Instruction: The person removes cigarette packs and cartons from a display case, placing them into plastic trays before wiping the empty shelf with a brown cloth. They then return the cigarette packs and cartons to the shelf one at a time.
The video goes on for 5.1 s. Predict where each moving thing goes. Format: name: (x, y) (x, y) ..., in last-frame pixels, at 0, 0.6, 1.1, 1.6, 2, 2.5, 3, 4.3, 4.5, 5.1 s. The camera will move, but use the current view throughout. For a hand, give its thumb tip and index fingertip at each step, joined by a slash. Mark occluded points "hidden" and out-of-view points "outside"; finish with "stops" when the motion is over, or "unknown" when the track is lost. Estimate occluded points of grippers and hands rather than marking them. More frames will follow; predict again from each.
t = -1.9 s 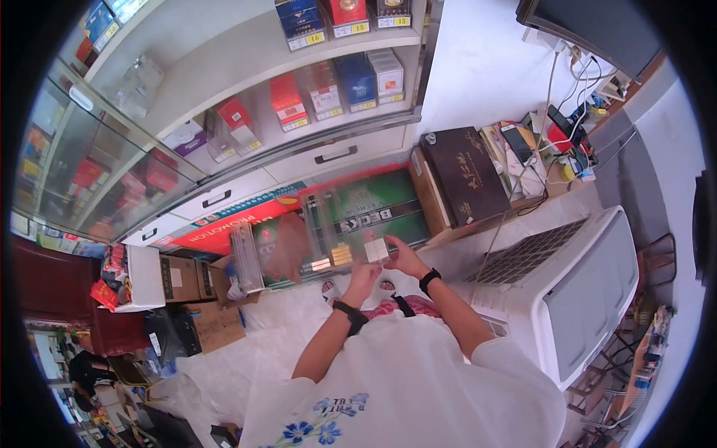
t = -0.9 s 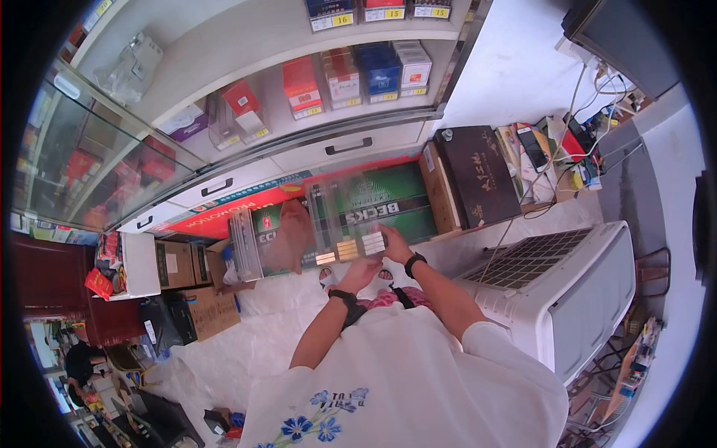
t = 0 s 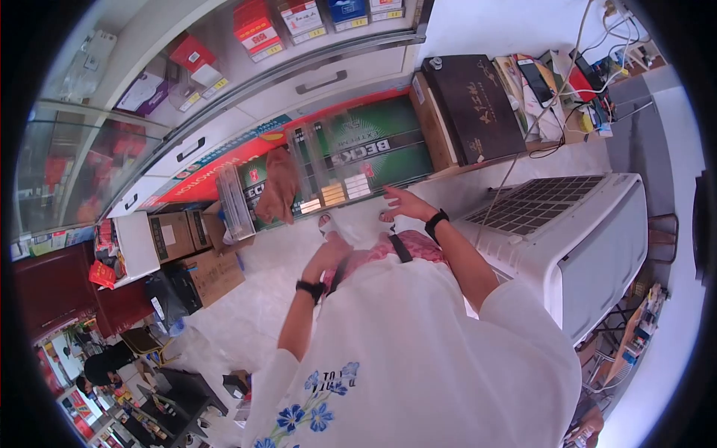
clear tray with blue cigarette packs: outside outside outside outside outside outside outside (198, 4) (268, 106) (383, 196)
left hand: (351, 251)/(349, 253) (237, 179)/(238, 171) (133, 49)/(134, 37) (183, 1)/outside (188, 7)/outside (162, 38)/(154, 11) (184, 27)/outside (185, 116)/(112, 44) (244, 228)/(166, 128) (360, 259)/(351, 179)
right hand: (385, 217)/(383, 192) (381, 171)/(379, 143) (283, 8)/outside outside outside (194, 27)/outside (169, 42)/outside (136, 155)/(150, 1) (221, 252)/(250, 98) (363, 270)/(401, 202)

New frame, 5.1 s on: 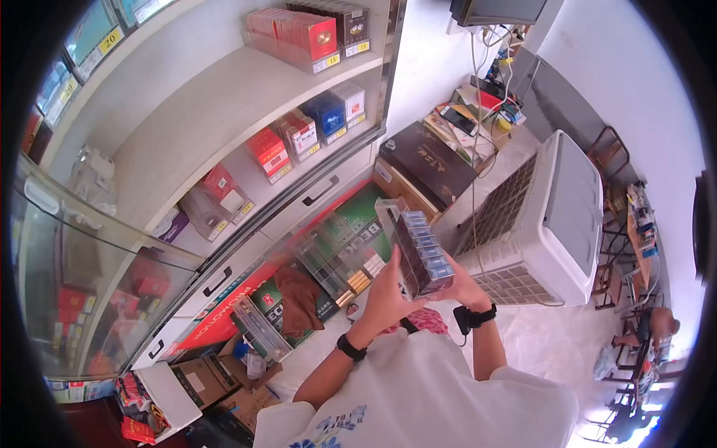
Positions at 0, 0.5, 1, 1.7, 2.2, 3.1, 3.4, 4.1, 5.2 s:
clear tray with blue cigarette packs: (417, 249) (408, 232) (391, 236) (388, 249) (390, 245) (374, 238) stops
clear tray with red cigarette packs: (295, 37) (295, 37) (295, 37) (295, 37) (295, 37) (295, 37) (295, 37) (295, 37) (271, 51)
left hand: (424, 299)/(395, 245) (424, 266)/(391, 237) (421, 260)/(407, 252) (405, 284)/(404, 282) (410, 273)/(409, 271) (395, 266)/(395, 262) (397, 269)/(398, 264) (355, 253)/(356, 244) (288, 93)/(245, 70)
right hand: (431, 303)/(428, 248) (424, 262)/(409, 237) (415, 256)/(397, 226) (417, 269)/(398, 240) (412, 275)/(399, 257) (397, 263)/(383, 238) (395, 265)/(381, 238) (418, 178)/(407, 165) (309, 84)/(306, 45)

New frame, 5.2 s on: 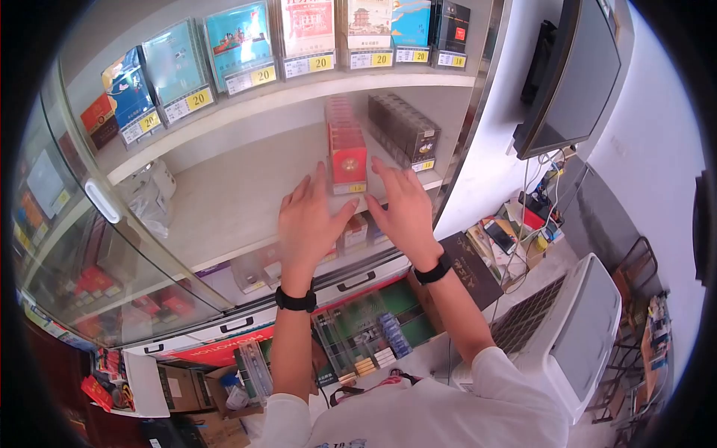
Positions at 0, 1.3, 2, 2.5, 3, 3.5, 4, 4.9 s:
clear tray with red cigarette packs: (346, 146) (350, 161) (382, 198) (422, 267) (481, 314) (455, 316) (438, 312) (413, 314)
left hand: (352, 202)/(320, 165) (353, 225)/(329, 188) (384, 296)/(358, 243) (432, 356)/(408, 316) (471, 382)/(466, 350) (457, 367)/(441, 342) (445, 346)/(427, 328) (426, 354)/(427, 345)
right hand: (373, 199)/(379, 161) (358, 224)/(364, 179) (406, 293)/(413, 240) (449, 352)/(459, 297) (481, 376)/(486, 341) (464, 364)/(463, 335) (448, 344)/(444, 322) (422, 346)/(422, 320)

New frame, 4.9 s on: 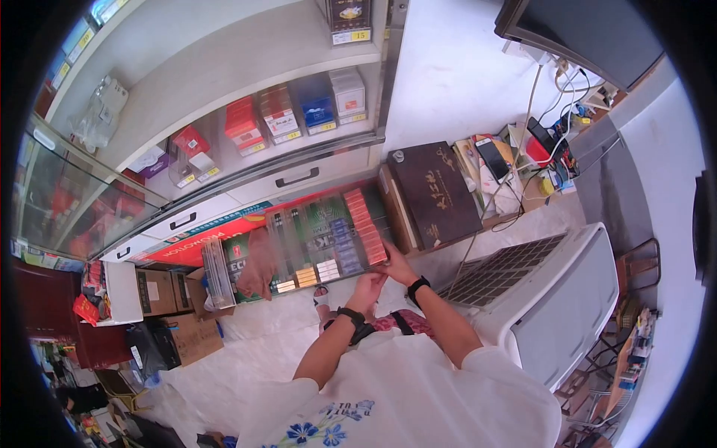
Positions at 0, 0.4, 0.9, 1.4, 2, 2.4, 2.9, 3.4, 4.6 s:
clear tray with dark brown cigarette packs: (350, 16) (350, 16) (350, 16) (350, 16) (350, 16) (350, 16) (325, 11) (316, 14) (302, 24)
left hand: (379, 276)/(383, 266) (372, 275)/(374, 263) (314, 323)/(317, 316) (309, 285)/(309, 271) (206, 210)/(210, 191) (205, 82)/(208, 67) (310, 55)/(282, 22) (312, 56)/(280, 24) (295, 74)/(283, 42)
right hand: (373, 267)/(379, 236) (371, 260)/(371, 236) (385, 263)/(381, 246) (377, 278)/(375, 268) (341, 164)/(332, 132) (331, 61)/(340, 29) (324, 62)/(345, 27) (302, 46)/(338, 11) (262, 69)/(317, 41)

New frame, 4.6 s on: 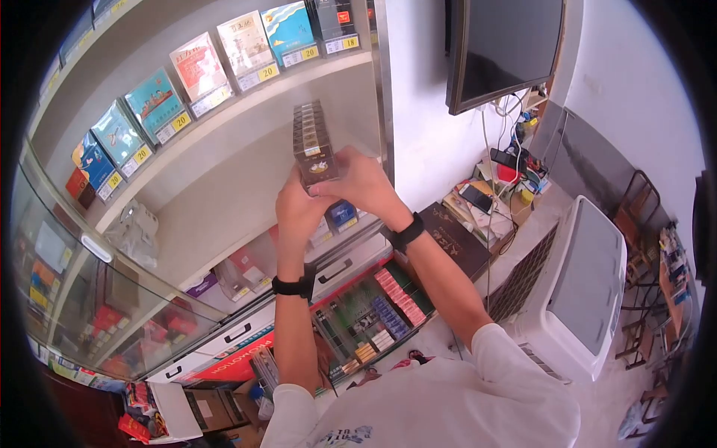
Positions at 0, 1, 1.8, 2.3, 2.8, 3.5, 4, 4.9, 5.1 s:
clear tray with dark brown cigarette packs: (314, 146) (448, 298) (425, 291) (422, 285) (421, 287) (424, 295) (415, 287) stops
left hand: (338, 188)/(318, 165) (440, 363)/(426, 319) (440, 330)/(419, 308) (442, 316)/(420, 301) (439, 311)/(417, 295) (440, 320)/(425, 302) (431, 329)/(425, 319) (356, 409)/(354, 407) (359, 418)/(357, 416)
right hand: (316, 189)/(340, 160) (435, 360)/(454, 328) (438, 326)/(444, 306) (439, 315)/(441, 295) (438, 311)/(440, 292) (446, 318)/(441, 314) (429, 310)/(427, 314) (429, 317)/(427, 318) (431, 316)/(428, 315)

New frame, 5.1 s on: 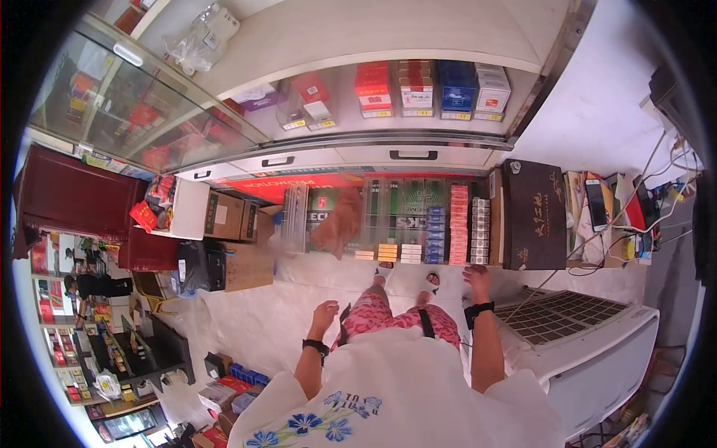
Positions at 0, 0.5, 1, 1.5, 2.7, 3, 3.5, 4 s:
brown cloth: (338, 223) (338, 223) (340, 211) (280, 225) (328, 218) (331, 222) (329, 221) (307, 228)
left hand: (337, 306)/(337, 302) (338, 237)/(331, 229) (331, 225)/(328, 221) (278, 229)/(279, 221) (303, 216)/(315, 218) (318, 236)/(326, 229) (301, 230)/(310, 221) (286, 232)/(302, 213)
right hand: (470, 268)/(469, 263) (439, 329)/(441, 330) (424, 335)/(425, 333) (294, 236)/(301, 209) (346, 173)/(331, 173) (369, 201)/(350, 199) (353, 213)/(359, 188) (337, 234)/(353, 212)

